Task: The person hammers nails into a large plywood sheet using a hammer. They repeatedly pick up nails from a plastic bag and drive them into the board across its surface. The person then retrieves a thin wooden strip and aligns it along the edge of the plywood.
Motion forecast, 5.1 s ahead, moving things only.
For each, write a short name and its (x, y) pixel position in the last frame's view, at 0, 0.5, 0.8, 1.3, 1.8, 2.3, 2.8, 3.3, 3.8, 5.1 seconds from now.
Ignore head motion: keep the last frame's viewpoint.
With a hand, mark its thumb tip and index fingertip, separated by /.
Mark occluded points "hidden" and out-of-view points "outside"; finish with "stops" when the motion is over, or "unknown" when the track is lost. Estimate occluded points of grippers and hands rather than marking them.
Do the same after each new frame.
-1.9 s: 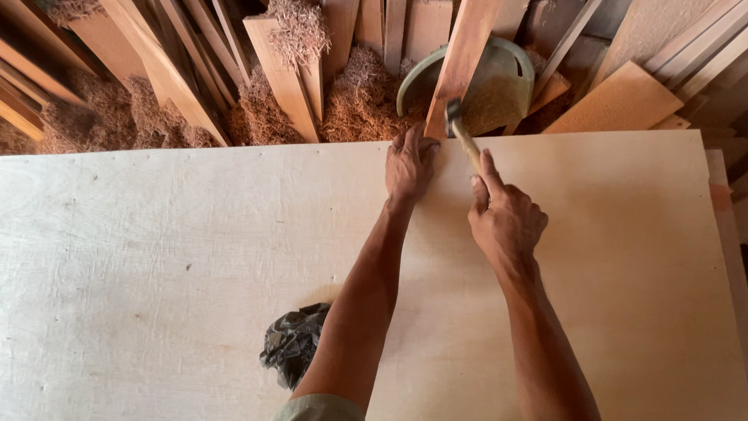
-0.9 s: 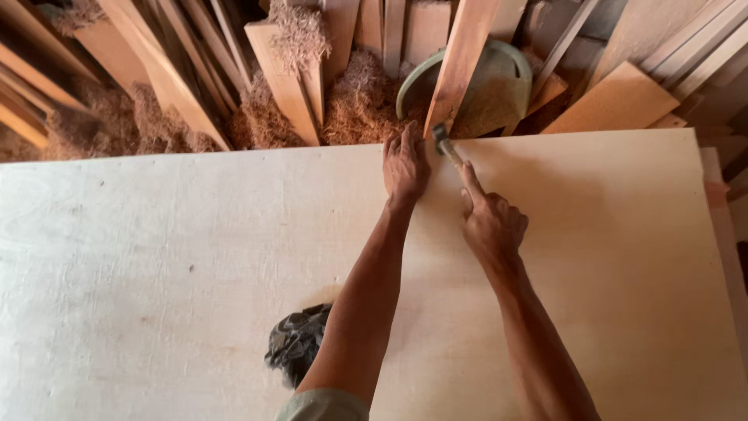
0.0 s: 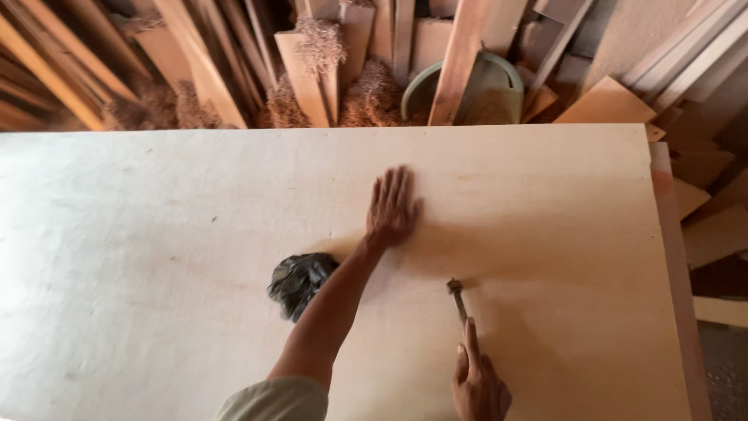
hammer with wooden handle: (462, 310) (486, 319) (476, 338) (459, 339) (513, 358) (583, 372) (603, 392) (572, 387) (581, 385) (535, 336)
black plastic bag of nails: (299, 283) (299, 283) (299, 283) (299, 283) (311, 300) (428, 344) (418, 330) (401, 349) (407, 347) (355, 351)
left hand: (419, 202)/(406, 172) (425, 398)/(417, 356) outside/(372, 402) outside/(304, 413) (322, 324)/(319, 320) (451, 382)/(446, 364) (429, 343)/(425, 332) (408, 367)/(408, 356) (412, 376)/(411, 371) (485, 202)/(482, 195)
right hand: (462, 352)/(473, 324) (486, 357)/(501, 328) (477, 376)/(491, 346) (464, 381)/(479, 360) (534, 400)/(542, 372) outside/(607, 396) outside/(627, 416) outside/(596, 409) outside/(605, 414) (558, 380)/(564, 354)

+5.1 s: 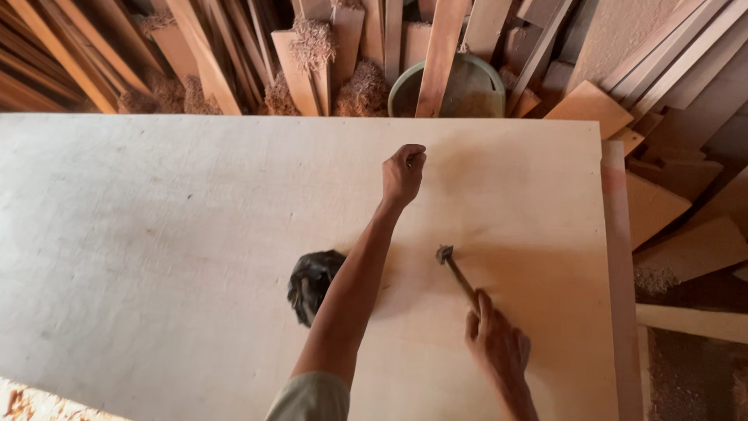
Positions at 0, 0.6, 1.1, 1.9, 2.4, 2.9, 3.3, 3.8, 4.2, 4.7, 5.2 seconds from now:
hammer with wooden handle: (458, 275) (447, 272) (469, 155) (442, 103) (438, 122) (435, 119) (451, 149) (495, 236) (503, 247) (498, 234) (492, 222)
small nail: (418, 153) (430, 126) (431, 127) (437, 133) (437, 133) (437, 133) (437, 133) (437, 133) (437, 133) hidden hidden
small nail: hidden hidden hidden hidden hidden hidden hidden (373, 279) (404, 232) (440, 177) (473, 126)
left hand: (422, 154)/(421, 149) (430, 122)/(432, 117) (431, 123)/(431, 117) (418, 125)/(403, 100) (415, 128)/(407, 106) (415, 128)/(411, 109) (422, 135)/(423, 123) (375, 255)/(373, 249) (379, 291)/(378, 288) (463, 165)/(463, 162) (476, 127)/(474, 123)
right hand: (473, 313)/(481, 291) (458, 302)/(467, 283) (465, 183)/(476, 178) (447, 137)/(456, 114) (446, 150)/(454, 128) (447, 150)/(450, 125) (460, 182)/(465, 156) (500, 272)/(507, 248) (504, 283)/(514, 258) (501, 270)/(511, 245) (497, 255)/(506, 231)

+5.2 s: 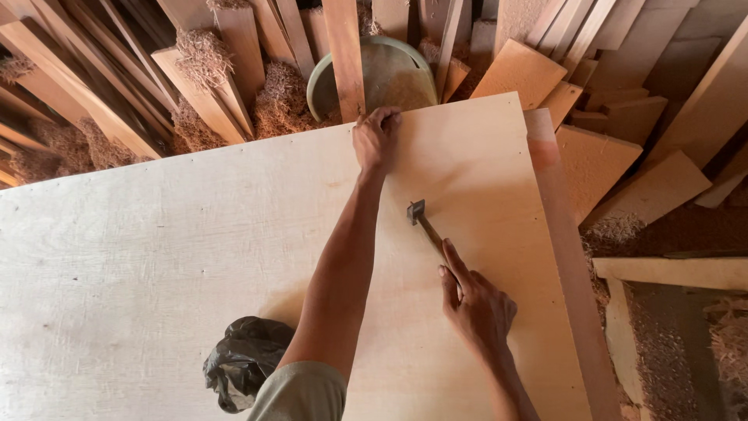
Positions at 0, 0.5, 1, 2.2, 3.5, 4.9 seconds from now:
hammer with wooden handle: (430, 233) (431, 228) (435, 119) (418, 125) (445, 231) (505, 366)
left hand: (397, 117)/(395, 112) (403, 113)/(401, 109) (407, 118)/(402, 109) (385, 122)/(373, 91) (386, 209)/(363, 182) outside/(303, 417)
right hand: (443, 270)/(448, 240) (441, 266)/(448, 235) (444, 160)/(456, 130) (435, 167)/(433, 132) (460, 274)/(460, 239) (526, 415)/(522, 384)

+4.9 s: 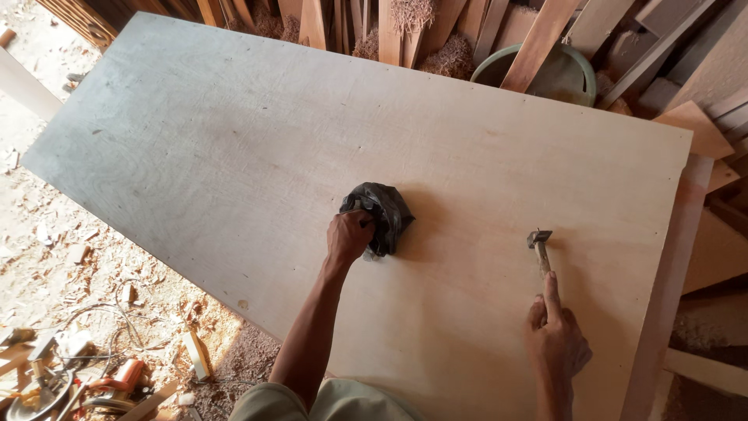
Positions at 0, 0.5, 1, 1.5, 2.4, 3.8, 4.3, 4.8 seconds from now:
hammer with wooden handle: (543, 258) (549, 257) (551, 249) (547, 253) (553, 232) (647, 71) (641, 68) (649, 60)
small nail: hidden hidden hidden (347, 211) hidden (612, 92) hidden hidden
left hand: (370, 223)/(371, 219) (360, 219)/(355, 217) (357, 216)/(357, 211) (356, 213)/(352, 204) (580, 128)/(586, 114) (607, 91)/(609, 69) (589, 90)/(599, 56) (584, 91)/(599, 62)
right hand: (540, 303)/(550, 276) (544, 301)/(556, 274) (544, 293)/(556, 266) (544, 294)/(556, 266) (535, 274)/(559, 254) (628, 119)/(649, 105) (626, 116)/(649, 96) (624, 109)/(650, 86)

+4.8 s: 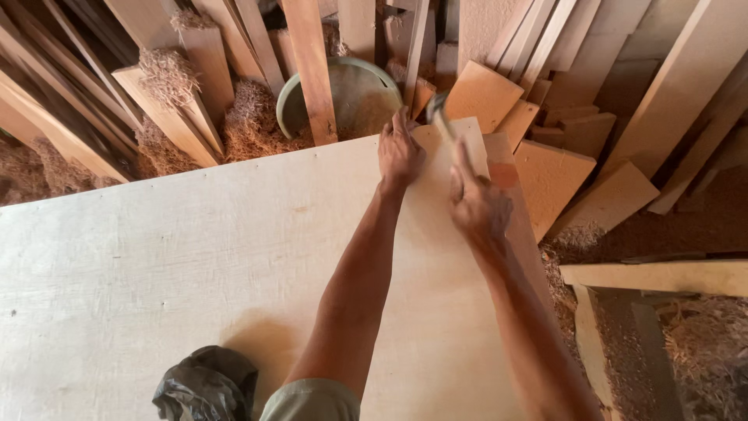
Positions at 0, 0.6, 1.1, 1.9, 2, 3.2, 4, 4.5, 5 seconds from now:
hammer with wooden handle: (444, 127) (437, 135) (389, 387) outside outside hidden hidden hidden hidden
left hand: (406, 138)/(403, 107) (406, 134)/(406, 108) (375, 245)/(377, 218) outside outside outside outside outside outside
right hand: (450, 164)/(461, 133) (451, 174)/(453, 148) (393, 420)/(390, 390) outside outside outside outside outside outside

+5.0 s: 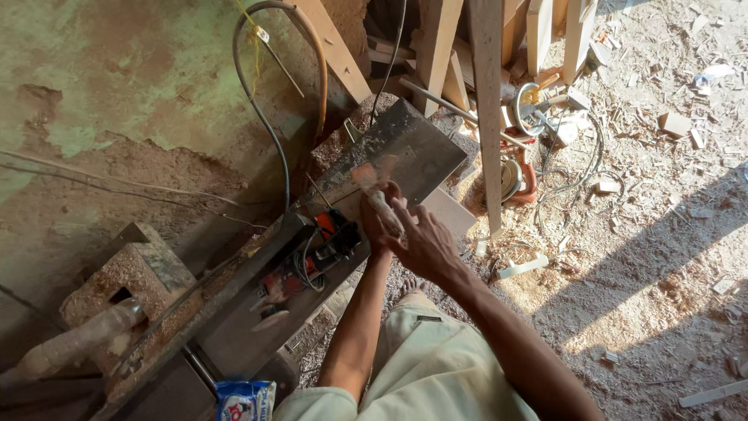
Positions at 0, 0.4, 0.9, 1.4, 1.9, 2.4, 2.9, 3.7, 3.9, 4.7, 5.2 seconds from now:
putty knife: (379, 201) (417, 172) (439, 131) (428, 131) (423, 149) (421, 138) (416, 141) (428, 166) (447, 214) outside outside
small cup of putty with wooden stick: (379, 205) (388, 167) (403, 110) (404, 90) (408, 99) (410, 97) (407, 102) (381, 102) (356, 101) hidden hidden
left hand: (407, 202)/(371, 185) (405, 190)/(394, 159) (415, 156)/(411, 126) (419, 140)/(410, 114) (417, 152)/(410, 121) (420, 159)/(411, 122) (415, 163)/(406, 126) (385, 132)/(371, 114) (366, 117)/(347, 95) (431, 396)/(443, 387) outside
right hand: (385, 240)/(396, 204) (442, 199)/(440, 185) (460, 176)/(457, 161) (432, 174)/(430, 161) (433, 178)/(427, 180) (416, 173)/(416, 160) (417, 169)/(413, 166) (432, 212)/(423, 200) (426, 247)/(426, 238) outside outside

